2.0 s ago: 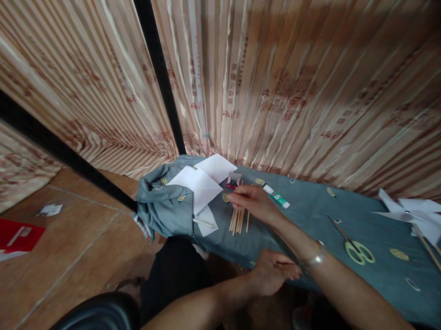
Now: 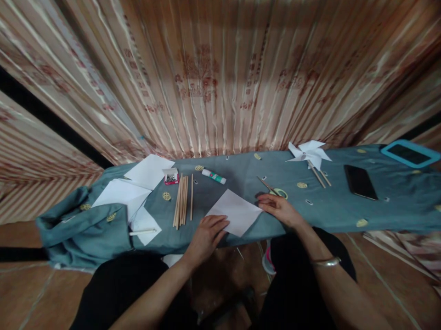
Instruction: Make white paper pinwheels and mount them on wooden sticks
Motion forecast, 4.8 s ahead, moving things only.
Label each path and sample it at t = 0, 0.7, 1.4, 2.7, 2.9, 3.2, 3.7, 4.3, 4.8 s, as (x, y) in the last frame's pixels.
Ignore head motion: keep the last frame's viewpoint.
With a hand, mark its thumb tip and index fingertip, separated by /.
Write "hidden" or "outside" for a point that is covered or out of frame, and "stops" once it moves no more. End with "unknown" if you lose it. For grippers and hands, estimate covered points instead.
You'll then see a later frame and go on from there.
left hand: (226, 231)/(231, 222) (225, 215)/(226, 204) (235, 236)/(240, 216) unknown
right hand: (258, 206)/(257, 202) (244, 205)/(241, 207) (243, 202)/(240, 202) (241, 205)/(236, 198) (241, 205)/(236, 198) (241, 205)/(236, 198) (239, 206)/(236, 197) (238, 213)/(241, 196) (246, 211)/(248, 196)

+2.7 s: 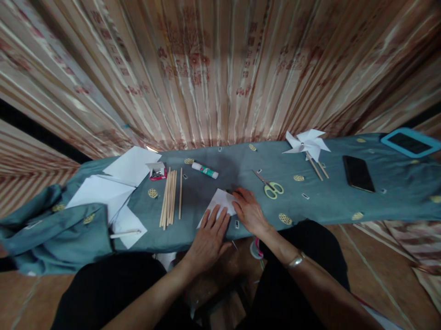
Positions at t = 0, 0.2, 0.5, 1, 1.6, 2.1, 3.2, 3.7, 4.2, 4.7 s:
square white paper sheet: (220, 205) (220, 206) (220, 206) (219, 206) (221, 205) (222, 207) (223, 205) (247, 194) (231, 212) (224, 223)
right hand: (234, 202)/(229, 194) (234, 202)/(229, 194) (234, 202)/(229, 194) (232, 202)/(229, 192) (231, 210)/(234, 191) (239, 208)/(242, 191) (247, 204)/(244, 203) (251, 215)/(247, 214) (235, 254)/(232, 218) (245, 232)/(236, 232)

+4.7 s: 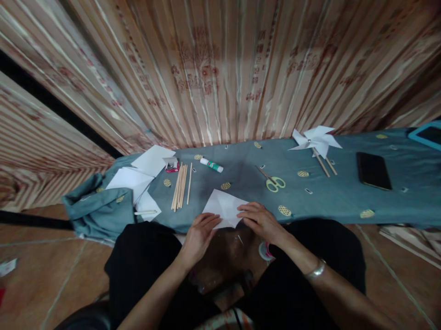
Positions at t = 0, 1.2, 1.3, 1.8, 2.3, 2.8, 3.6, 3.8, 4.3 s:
left hand: (215, 228)/(223, 220) (209, 212)/(208, 201) (209, 212)/(210, 202) (210, 210)/(211, 204) (210, 210)/(211, 203) (210, 210)/(212, 204) (211, 209)/(214, 205) (211, 209)/(214, 204) (213, 214)/(215, 207)
right hand: (242, 218)/(235, 218) (234, 199)/(233, 199) (234, 198)/(234, 199) (234, 198)/(234, 198) (234, 197)/(234, 198) (235, 197)/(234, 197) (219, 211)/(212, 201) (213, 219)/(212, 200) (216, 225)/(214, 200)

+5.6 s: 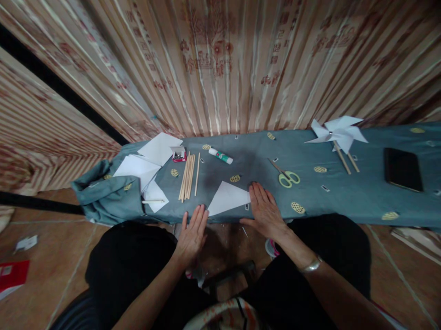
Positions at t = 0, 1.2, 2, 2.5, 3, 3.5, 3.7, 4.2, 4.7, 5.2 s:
square white paper sheet: (227, 199) (234, 193) (234, 178) (231, 179) (215, 169) (207, 160) (212, 162) (216, 165) stops
scissors with light green handles: (285, 175) (285, 175) (285, 175) (281, 173) (269, 181) (245, 199) stops
left hand: (202, 230)/(208, 212) (205, 228)/(208, 209) (223, 188)/(225, 190) (220, 182)/(218, 184) (203, 170)/(202, 173) (197, 167)/(197, 168) (201, 169)/(201, 170) (205, 171)/(206, 172) stops
right hand: (240, 216)/(249, 186) (255, 190)/(254, 192) (260, 184)/(258, 182) (283, 179)/(282, 172) (270, 184)/(270, 179) (246, 204)/(237, 198) (245, 206)/(236, 199) stops

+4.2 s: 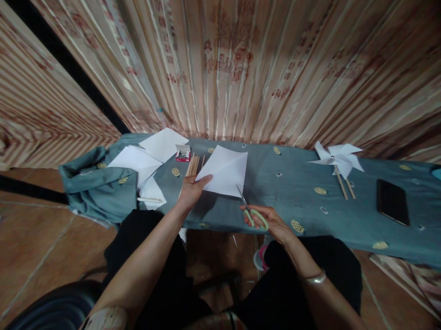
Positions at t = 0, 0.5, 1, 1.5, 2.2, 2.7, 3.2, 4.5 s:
square white paper sheet: (225, 171) (224, 171) (224, 171) (227, 175) (231, 178) (233, 180) stops
left hand: (213, 176)/(212, 177) (213, 176)/(211, 176) (213, 176)/(212, 177) (216, 179)/(214, 179) (221, 183)/(219, 182) (222, 184)/(219, 186) stops
right hand: (250, 217)/(240, 209) (248, 218)/(240, 209) (247, 219)/(241, 210) (247, 219)/(241, 211) (248, 218)/(241, 211) (247, 218)/(243, 213) (247, 218)/(247, 217) (248, 218)/(244, 218)

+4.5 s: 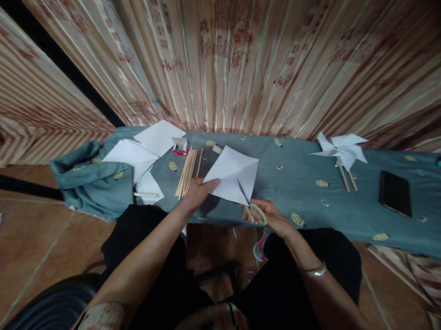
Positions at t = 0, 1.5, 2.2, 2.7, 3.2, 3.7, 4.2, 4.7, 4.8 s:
square white paper sheet: (233, 175) (242, 179) (215, 161) (220, 163) stops
scissors with light green handles: (250, 204) (264, 185) (242, 210) (234, 212) stops
left hand: (222, 180)/(219, 182) (247, 202)/(244, 188) (221, 174)/(215, 166) (225, 177)/(219, 169) (226, 178)/(220, 167) (227, 178)/(220, 168) (226, 178)/(221, 169) stops
right hand: (247, 212)/(243, 212) (252, 190)/(258, 181) (234, 212)/(232, 209) (228, 218)/(226, 216) stops

